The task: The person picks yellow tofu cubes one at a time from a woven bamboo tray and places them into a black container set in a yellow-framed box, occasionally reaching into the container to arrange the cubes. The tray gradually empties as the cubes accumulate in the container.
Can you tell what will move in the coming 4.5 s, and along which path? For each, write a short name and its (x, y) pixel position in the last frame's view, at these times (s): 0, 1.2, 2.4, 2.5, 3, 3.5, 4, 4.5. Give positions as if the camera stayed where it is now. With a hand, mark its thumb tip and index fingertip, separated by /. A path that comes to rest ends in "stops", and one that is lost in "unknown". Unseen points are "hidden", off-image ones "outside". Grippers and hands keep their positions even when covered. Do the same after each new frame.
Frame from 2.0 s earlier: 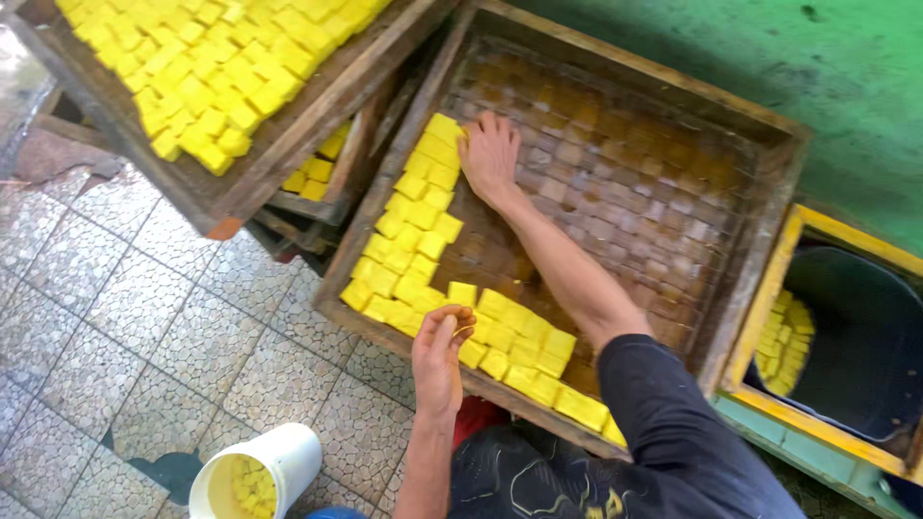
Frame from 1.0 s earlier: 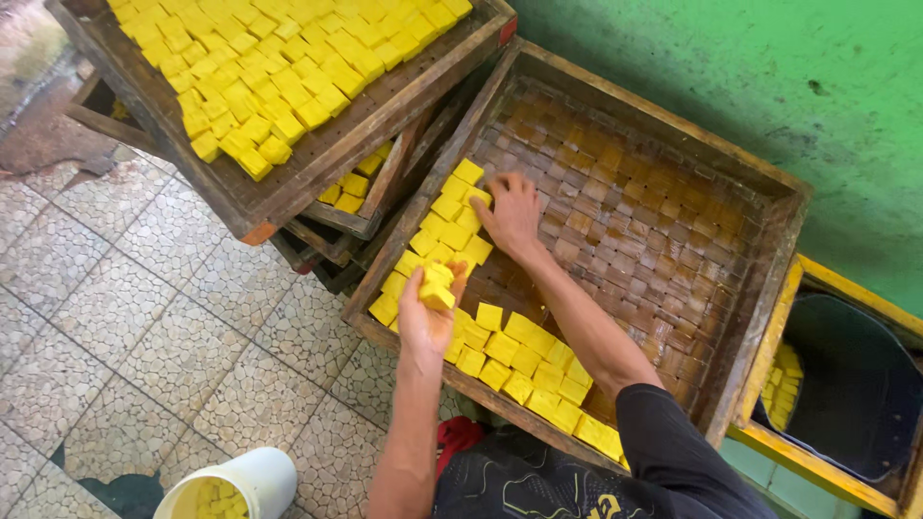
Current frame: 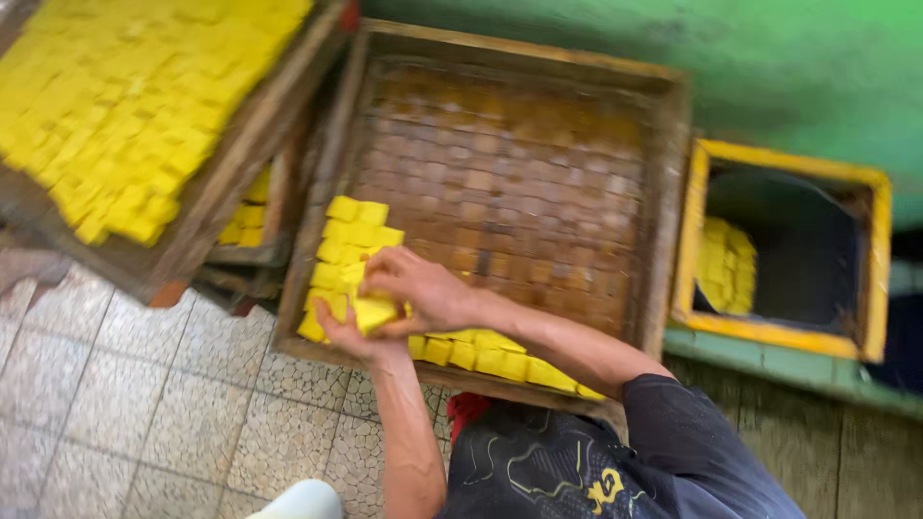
stack of yellow tofu cubes: hidden hidden (469, 308) (473, 301) (355, 268) (311, 262) (310, 262) (499, 244)
left hand: (319, 305)/(349, 266) (501, 331)/(500, 316) (437, 291)/(450, 269) (423, 267)/(427, 241) (327, 268)/(338, 250) (284, 264)/(295, 241) (253, 281)/(293, 240) (431, 231)/(490, 189)
right hand: (383, 335)/(365, 293) (673, 211)/(679, 207) (470, 321)/(470, 286) (472, 319)/(474, 288) (372, 185)/(381, 168) (384, 222)/(391, 205) (370, 269)/(367, 233) (508, 299)/(483, 224)

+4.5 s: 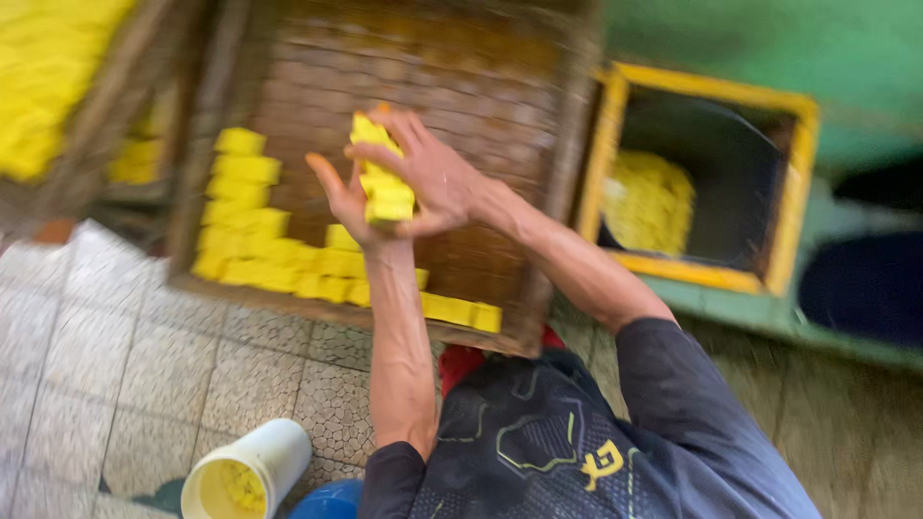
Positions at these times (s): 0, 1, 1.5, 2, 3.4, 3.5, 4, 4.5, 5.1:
stack of yellow tofu cubes: hidden hidden hidden (373, 262) (628, 177) (644, 202) hidden hidden hidden
left hand: (304, 159)/(373, 113) (331, 229)/(320, 220) (350, 243)/(361, 215) (294, 270)/(280, 254) (453, 119)/(454, 108) (430, 89)/(429, 82) (393, 171)/(388, 163) (653, 252)/(656, 252) (646, 275)/(641, 271)
right hand: (390, 230)/(356, 149) (593, 254)/(604, 248) (415, 279)/(413, 253) (373, 273)/(375, 248) (647, 163)/(608, 167) (643, 184)/(629, 196) (628, 272)/(639, 265) (647, 184)/(649, 179) (660, 199)/(666, 194)

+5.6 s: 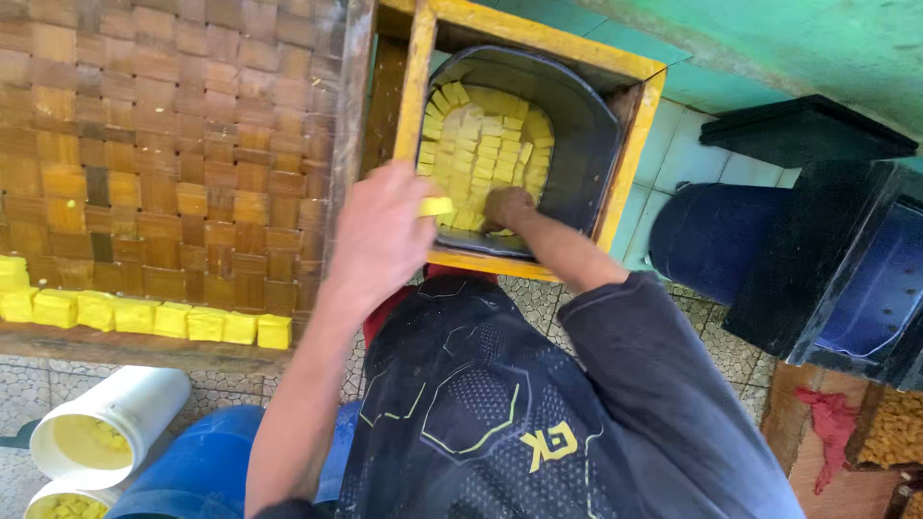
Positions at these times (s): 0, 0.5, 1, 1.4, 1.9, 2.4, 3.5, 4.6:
stack of yellow tofu cubes: (436, 208) (218, 246) (18, 281) outside outside outside (304, 148) hidden
left hand: (426, 218)/(428, 200) (58, 304)/(30, 299) (15, 283)/outside outside outside outside (102, 287)/(115, 214) outside/(0, 317)
right hand: (480, 237)/(501, 225) (315, 37)/(331, 39) outside outside outside outside (327, 135)/(289, 139) (125, 61)/(133, 40)

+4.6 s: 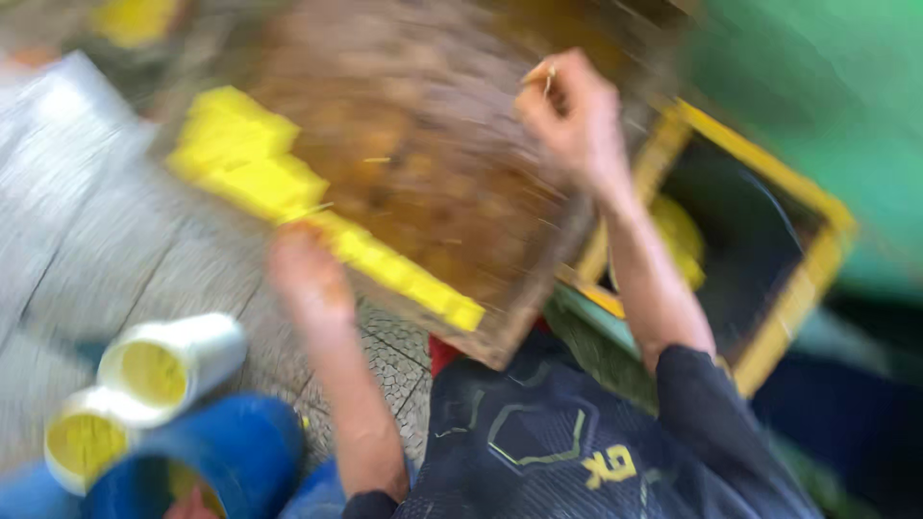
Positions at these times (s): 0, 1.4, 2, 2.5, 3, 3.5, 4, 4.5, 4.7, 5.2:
stack of yellow tofu cubes: hidden (260, 241) (258, 245) (254, 250) (262, 216) (560, 244) hidden hidden hidden hidden
stack of yellow tofu cubes: hidden hidden hidden hidden hidden (212, 146) (212, 146) (212, 146) (212, 146) (205, 104)
left hand: (290, 233)/(295, 228) (225, 232)/(237, 215) (222, 246)/(244, 220) (213, 253)/(232, 229) (187, 217)/(237, 166) (551, 222)/(567, 187) (467, 245)/(481, 236) (358, 251)/(369, 243) (329, 237)/(339, 229) (261, 238)/(270, 229)
right hand: (526, 107)/(533, 98) (294, 162)/(301, 147) (276, 143)/(289, 118) (234, 118)/(258, 99) (279, 253)/(252, 199) (562, 237)/(572, 205) (646, 221)/(647, 224) (618, 173)/(627, 157) (366, 130)/(368, 99) (218, 116)/(227, 97)

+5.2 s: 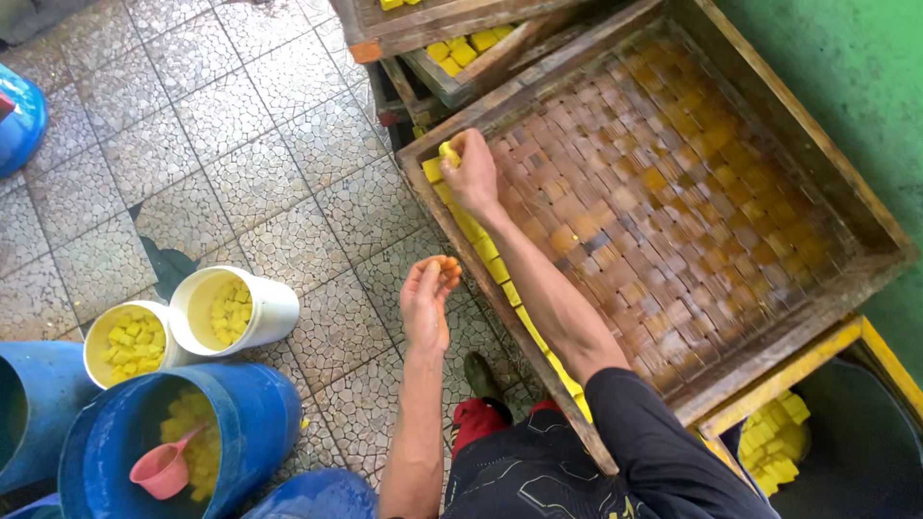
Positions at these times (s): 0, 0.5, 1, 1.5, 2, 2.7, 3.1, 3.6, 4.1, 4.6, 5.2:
woven bamboo tray with wooden frame: (656, 223) (656, 223) (656, 223) (656, 223) (656, 223) (646, 251) (650, 233) (664, 254) stops
stack of yellow tofu cubes: (450, 151) (428, 195) (431, 273) (503, 287) (794, 443) hidden hidden hidden hidden hidden hidden
stack of yellow tofu cubes: hidden hidden hidden hidden (525, 299) (525, 299) (525, 299) (454, 233) (487, 337) (494, 373) (506, 374)
left hand: (434, 265)/(441, 261) (410, 204)/(410, 193) (410, 269)/(422, 256) (460, 270)/(493, 249) (694, 316)/(708, 312) (493, 179)/(489, 170) (448, 222)/(446, 220) (418, 211)/(412, 191) (425, 296)/(441, 290) (426, 327)/(436, 317) (425, 323)/(452, 307)
right hand: (442, 159)/(453, 148) (448, 191)/(445, 165) (467, 215)/(459, 199) (492, 332)/(508, 276) (784, 438)/(753, 399) (753, 428)/(755, 427) (648, 288)/(643, 271) (484, 257)/(479, 238) (490, 293)/(483, 273) (512, 304)/(502, 285) (548, 352)/(531, 325)

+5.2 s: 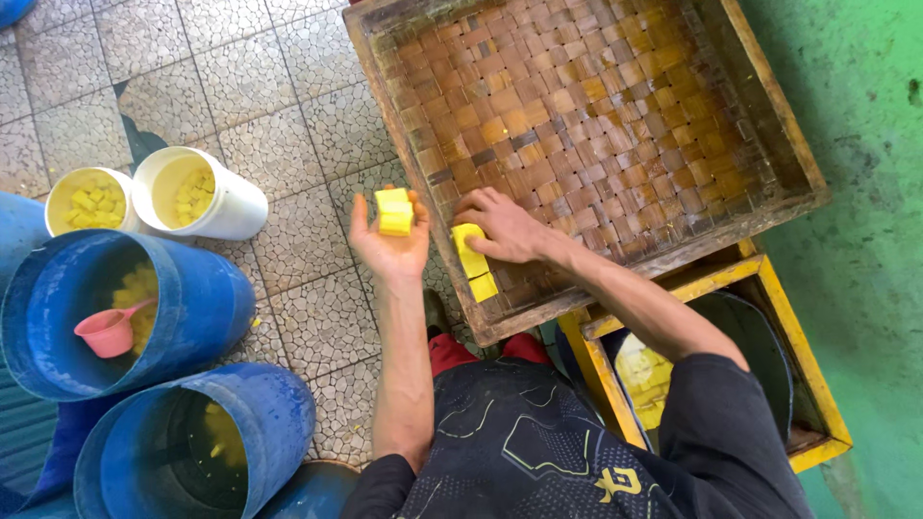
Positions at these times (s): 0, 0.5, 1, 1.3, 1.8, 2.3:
stack of yellow tofu cubes: (394, 211) (443, 173) (588, 261) (656, 369) hidden hidden
pair of yellow tofu cubes: (483, 287) (483, 287) (483, 287) (483, 287) (483, 287) (465, 309)
left hand: (357, 198)/(387, 190) (391, 180)/(435, 162) (531, 211)/(566, 194) (562, 269)/(579, 255) (447, 228)/(451, 210) (419, 230)/(423, 213)
right hand: (473, 250)/(461, 223) (479, 253)/(480, 204) (524, 244)/(567, 214) (640, 351)/(659, 345) (640, 346)/(645, 345) (453, 318)/(455, 303)

